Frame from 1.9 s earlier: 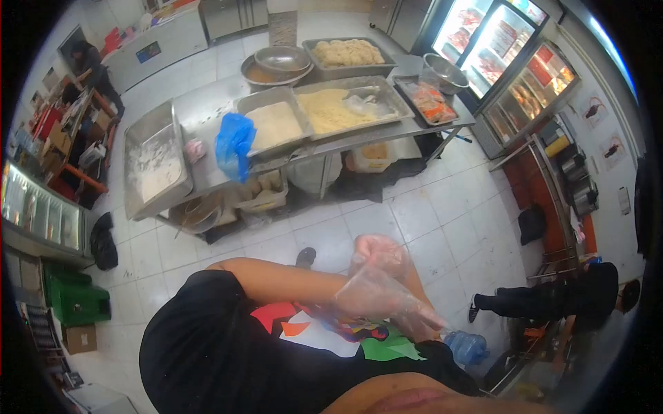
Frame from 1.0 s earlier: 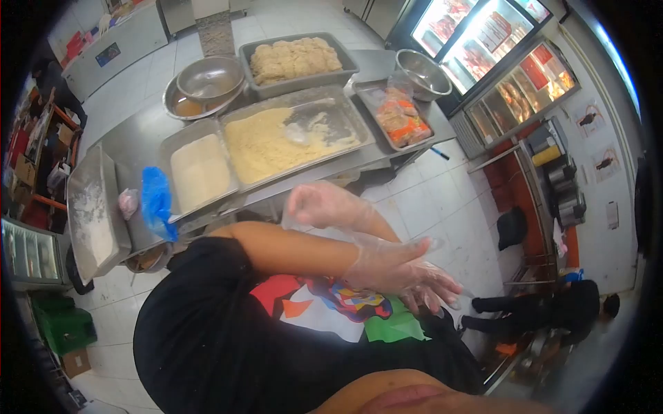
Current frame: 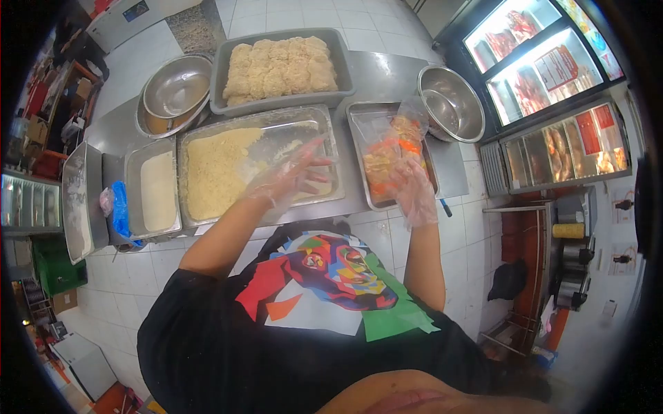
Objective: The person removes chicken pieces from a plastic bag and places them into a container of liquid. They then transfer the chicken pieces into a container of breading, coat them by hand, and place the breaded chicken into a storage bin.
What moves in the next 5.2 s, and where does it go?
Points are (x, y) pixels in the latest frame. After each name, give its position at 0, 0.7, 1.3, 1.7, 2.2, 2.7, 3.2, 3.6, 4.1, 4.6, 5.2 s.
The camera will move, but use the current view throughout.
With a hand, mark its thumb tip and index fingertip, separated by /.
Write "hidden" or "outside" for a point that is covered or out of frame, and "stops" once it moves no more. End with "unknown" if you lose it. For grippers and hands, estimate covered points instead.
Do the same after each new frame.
clear chicken bag with orange bands: (381, 160) (383, 157) (398, 133) (394, 121) (375, 141) (351, 154) (215, 226) (152, 192) (140, 203) (120, 185) (134, 185)
left hand: (307, 151)/(319, 142) (370, 156)/(360, 152) (404, 139)/(396, 138) (411, 107)/(404, 112) (380, 127)/(376, 127) (342, 173)/(331, 167) (162, 234)/(154, 223) (130, 194)/(127, 183) (159, 202)/(146, 185) (136, 198)/(127, 182) (144, 193)/(139, 176)
right hand: (412, 169)/(406, 159) (386, 145)/(381, 137) (397, 150)/(396, 136) (387, 102)/(381, 101) (352, 117)/(347, 107) (354, 162)/(345, 161) (251, 172)/(227, 159) (157, 157)/(153, 154) (125, 188)/(128, 188) (116, 195)/(120, 178) (135, 190)/(136, 178)

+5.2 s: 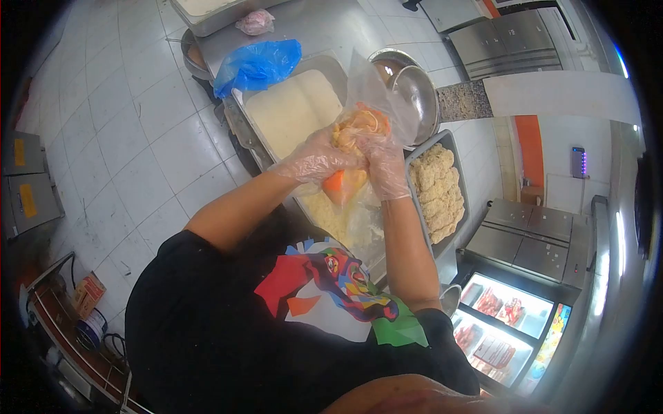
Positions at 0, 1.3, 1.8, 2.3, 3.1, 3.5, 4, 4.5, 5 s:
clear chicken bag with orange bands: (358, 135) (331, 130) (324, 131) (330, 122) (327, 118) (328, 114) (323, 119) (321, 112) (407, 186)
first batch of raw chicken pieces: hidden (333, 114) (325, 115) (287, 113) stops
left hand: (361, 164)/(363, 133) (334, 165)/(340, 150) (330, 160)/(333, 145) (347, 157)/(342, 129) (337, 145)/(340, 126) (339, 153)/(340, 142) (328, 122)/(334, 120) (330, 115)/(333, 111) (398, 203)/(396, 184)
right hand: (356, 141)/(358, 126) (332, 129)/(340, 113) (316, 138)/(319, 125) (328, 122)/(347, 101) (307, 133)/(339, 103) (323, 121)/(333, 106) (310, 155)/(331, 112) (382, 209)/(384, 192) (397, 258)/(402, 248)

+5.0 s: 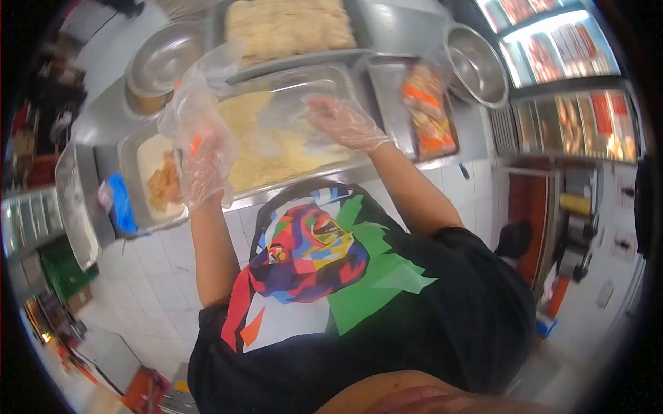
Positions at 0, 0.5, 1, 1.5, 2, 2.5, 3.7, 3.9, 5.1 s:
clear chicken bag with orange bands: (197, 112) (408, 82) (417, 98) (417, 98) hidden hidden (418, 92) (418, 92) hidden
clear chicken bag with orange bands: (433, 132) (449, 111) (458, 106) (465, 126) (500, 81) (499, 83) (454, 95) (430, 116) (63, 280)
left hand: (207, 131)/(201, 119) (403, 98)/(400, 73) (419, 129)/(421, 114) (418, 128)/(418, 111) (453, 75)/(446, 73) (445, 70)/(444, 77) (415, 126)/(399, 95) (390, 136)/(368, 106) (99, 221)/(86, 213)
right hand: (315, 122)/(315, 104) (437, 136)/(459, 111) (444, 123)/(451, 112) (460, 127)/(444, 122) (470, 115)/(479, 78) (452, 96)/(446, 75) (419, 115)/(403, 97) (394, 142)/(368, 129) (113, 219)/(109, 204)

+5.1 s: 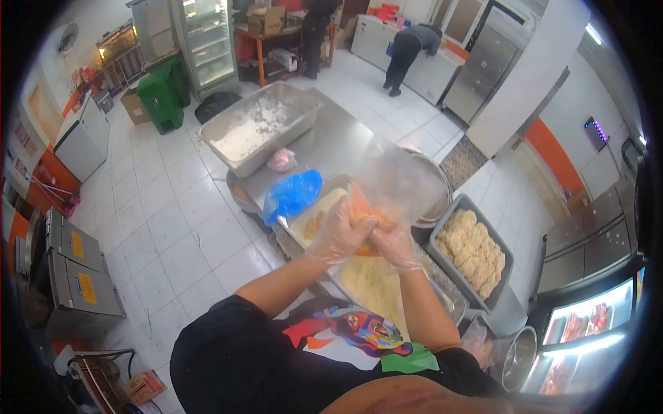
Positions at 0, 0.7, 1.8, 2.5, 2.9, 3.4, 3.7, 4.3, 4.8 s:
clear chicken bag with orange bands: (373, 210) (371, 201) (360, 207) (371, 209) (370, 218) (357, 213) (352, 212) (356, 208) (348, 221)
left hand: (371, 220)/(366, 199) (370, 204)/(367, 206) (366, 209)/(358, 212) (362, 215)/(357, 209) (361, 229)/(364, 212) (366, 240)/(347, 207) (364, 238)/(347, 206) (348, 244)/(356, 232) (355, 240)/(358, 239)
right hand: (368, 229)/(369, 217) (358, 204)/(362, 190) (350, 202)/(354, 201) (363, 200)/(369, 201) (368, 203)/(373, 200) (363, 195)/(357, 193) (354, 199)/(347, 195) (349, 222)/(350, 201) (351, 217)/(353, 213)

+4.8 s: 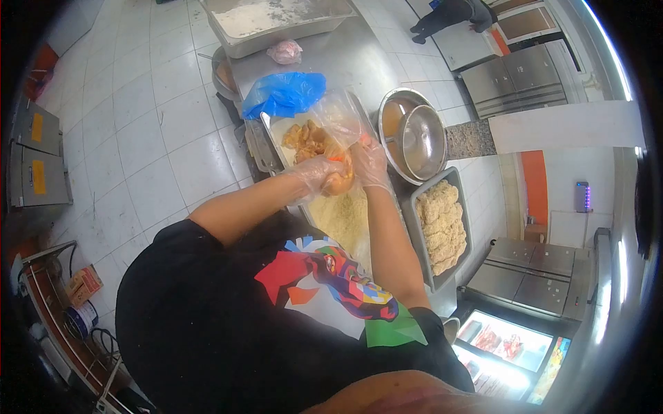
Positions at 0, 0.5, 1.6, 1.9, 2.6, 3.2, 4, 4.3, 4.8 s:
clear chicken bag with orange bands: (344, 145) (350, 135) (351, 143) (348, 150) (335, 128) (380, 120) (383, 172) (422, 262) (415, 330)
left hand: (346, 170)/(347, 169) (351, 172)/(340, 158) (362, 163)/(358, 167) (350, 189)/(349, 185) (355, 155)/(356, 160) (371, 166)/(369, 169) (383, 175)/(385, 157) (406, 260)/(414, 245) (414, 327)/(413, 319)
right hand: (350, 143)/(351, 138) (341, 145)/(340, 138) (360, 123)/(360, 121) (363, 126)/(355, 128) (357, 133)/(355, 129) (399, 119)/(400, 118) (383, 214)/(375, 210) (389, 285)/(389, 282) (387, 327)/(399, 323)

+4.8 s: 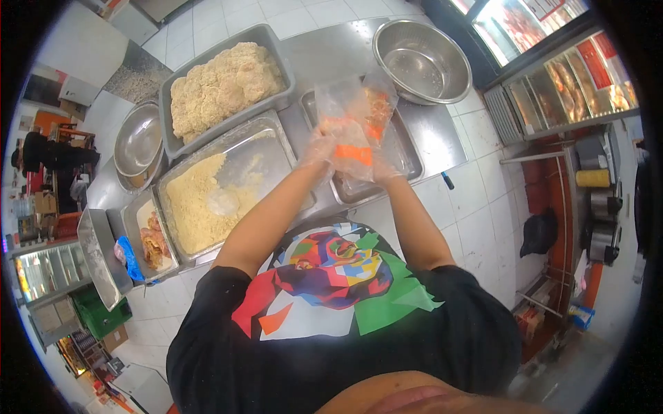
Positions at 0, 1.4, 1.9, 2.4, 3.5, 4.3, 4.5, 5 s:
clear chicken bag with orange bands: (343, 129) (337, 146) (327, 136) (334, 166) (334, 166) hidden hidden hidden
clear chicken bag with orange bands: (377, 106) (339, 91) (378, 92) (364, 106) (173, 182) (123, 245) (121, 247) (127, 262)
left hand: (341, 128)/(335, 123) (324, 142)/(321, 147) (319, 132)/(319, 137) (353, 103)/(330, 79) (176, 176)/(176, 165) (118, 243)/(120, 237) (117, 240)/(115, 235) (114, 258)/(108, 256)
right hand: (351, 160)/(356, 135) (339, 88)/(344, 95) (395, 71)/(380, 69) (378, 73)/(369, 73) (168, 169)/(167, 152) (120, 232)/(120, 228) (118, 234)/(119, 233) (126, 242)/(127, 241)

